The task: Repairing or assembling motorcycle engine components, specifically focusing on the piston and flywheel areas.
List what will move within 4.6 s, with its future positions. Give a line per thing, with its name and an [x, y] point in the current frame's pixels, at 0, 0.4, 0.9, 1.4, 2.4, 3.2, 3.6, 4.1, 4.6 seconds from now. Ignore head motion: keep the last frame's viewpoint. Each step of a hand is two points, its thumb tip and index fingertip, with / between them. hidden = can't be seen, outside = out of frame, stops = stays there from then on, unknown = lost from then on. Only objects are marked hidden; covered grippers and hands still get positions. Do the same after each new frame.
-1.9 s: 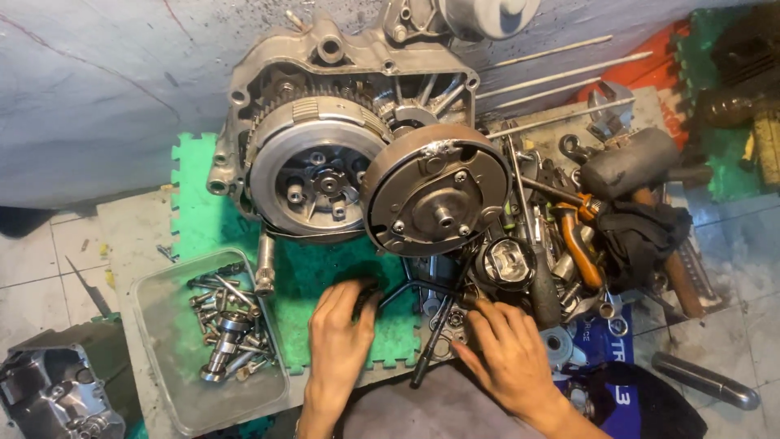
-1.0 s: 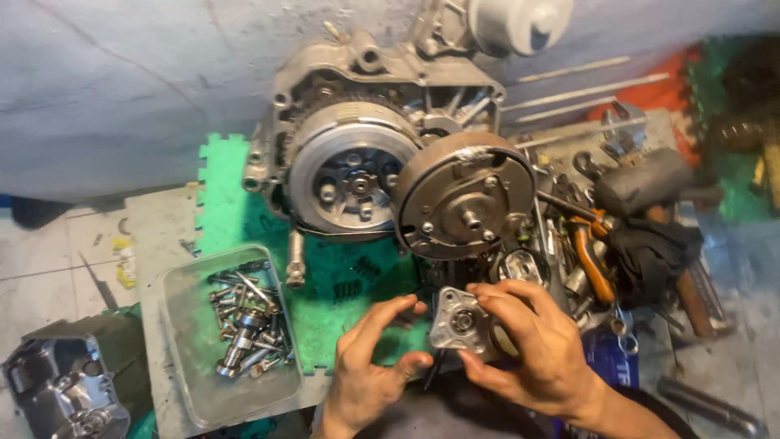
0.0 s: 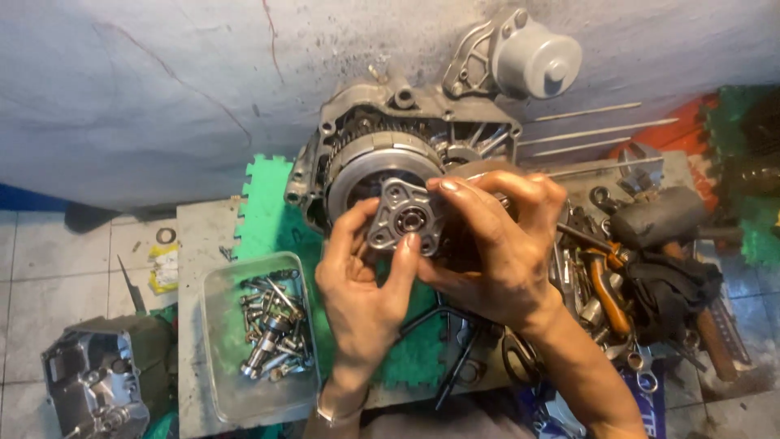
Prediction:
square metal clutch lifter plate: [408, 217] [375, 197] [365, 204] [370, 209] [381, 202] [385, 205] [373, 217] [382, 260] [376, 255]
small round ball bearing: [411, 219] [388, 199] [371, 206] [372, 210] [384, 203] [386, 209] [385, 232] [383, 265] [379, 257]
left hand: [411, 235]/[386, 200] [372, 214]/[356, 170] [352, 222]/[340, 179] [352, 251]/[340, 186] [338, 217]/[343, 199] [372, 233]/[353, 193] [366, 237]/[345, 219] [375, 288]/[345, 223] [371, 275]/[341, 221]
right hand: [411, 252]/[448, 186] [396, 234]/[398, 142] [384, 216]/[359, 143] [387, 253]/[370, 159] [392, 225]/[400, 177] [388, 222]/[412, 175] [394, 228]/[403, 192] [428, 265]/[415, 262] [413, 276]/[413, 240]

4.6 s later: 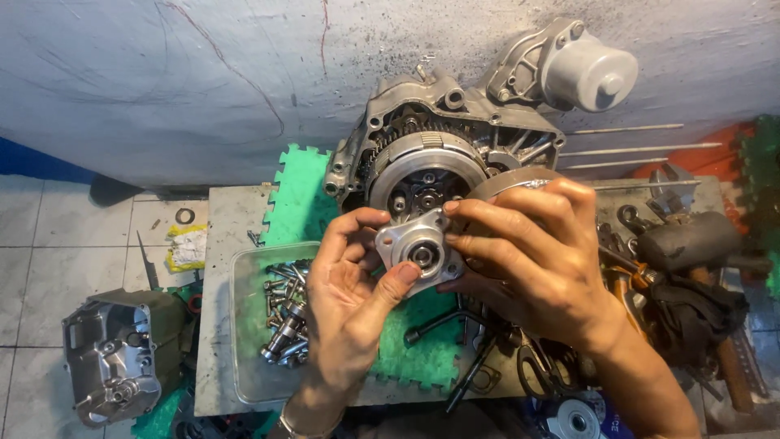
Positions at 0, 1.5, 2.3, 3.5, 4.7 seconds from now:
square metal clutch lifter plate: [419, 252] [422, 321] [434, 316] [449, 304] [483, 314]
small round ball bearing: [423, 255] [428, 326] hidden hidden hidden
left hand: [415, 272]/[387, 217] [424, 331]/[429, 313] [435, 350]/[428, 328] [439, 323]/[440, 309] [468, 331]/[461, 311]
right hand: [453, 277]/[460, 241] [449, 324]/[446, 302] [435, 339]/[445, 308] [522, 290]/[537, 260] [533, 296]/[541, 274]

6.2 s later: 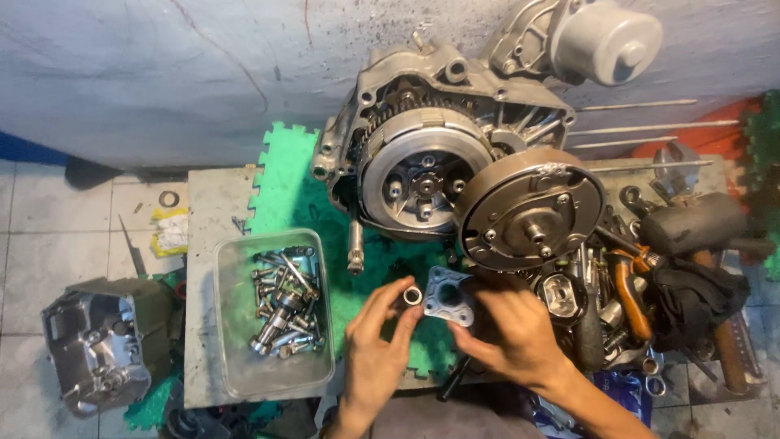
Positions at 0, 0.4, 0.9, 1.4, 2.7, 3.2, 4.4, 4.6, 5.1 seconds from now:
steel clutch coil spring: [412, 296] [402, 310] [407, 203] hidden [399, 196] stops
steel clutch coil spring: hidden hidden hidden hidden [429, 190] hidden [436, 170] stops
left hand: [415, 311]/[407, 283] [406, 306]/[392, 286] [405, 217]/[396, 187] [389, 213]/[383, 176] [419, 246]/[397, 224] [402, 213]/[387, 185] [499, 295]/[508, 272] [497, 294]/[516, 268] [467, 298]/[454, 295]
right hand: [458, 326]/[478, 292] [448, 322]/[465, 299] [461, 327]/[467, 303] [428, 215]/[425, 198] [462, 233]/[449, 185] [456, 185]/[439, 161] [539, 270]/[537, 262] [539, 264]/[536, 261] [553, 323]/[563, 297]

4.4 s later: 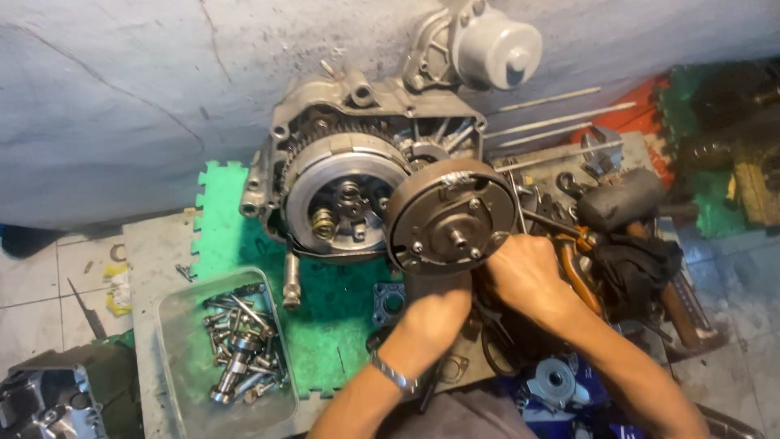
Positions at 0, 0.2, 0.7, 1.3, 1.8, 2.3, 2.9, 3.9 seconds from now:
steel clutch coil spring: hidden hidden [391, 305] [352, 252] [366, 240] stops
yellow-marked clutch coil spring: hidden hidden [459, 308] [399, 276] [375, 304] [357, 324] stops
round brown centrifugal clutch drum: [451, 219] [451, 219] [451, 219] [451, 219] [451, 219] [451, 219] [463, 223] [472, 229]
left hand: [463, 297]/[468, 273] [458, 298]/[470, 270] [412, 314]/[394, 313] [374, 261]/[348, 236] [341, 247]/[316, 228] [366, 237]/[307, 156] [321, 243]/[393, 135] [359, 276]/[371, 148]
right hand: [497, 267]/[494, 259] [495, 262]/[493, 259] [490, 326]/[492, 300] [432, 292]/[436, 267] [400, 343]/[368, 310] [449, 335]/[457, 327] [436, 282]/[455, 189] [462, 286]/[537, 198]

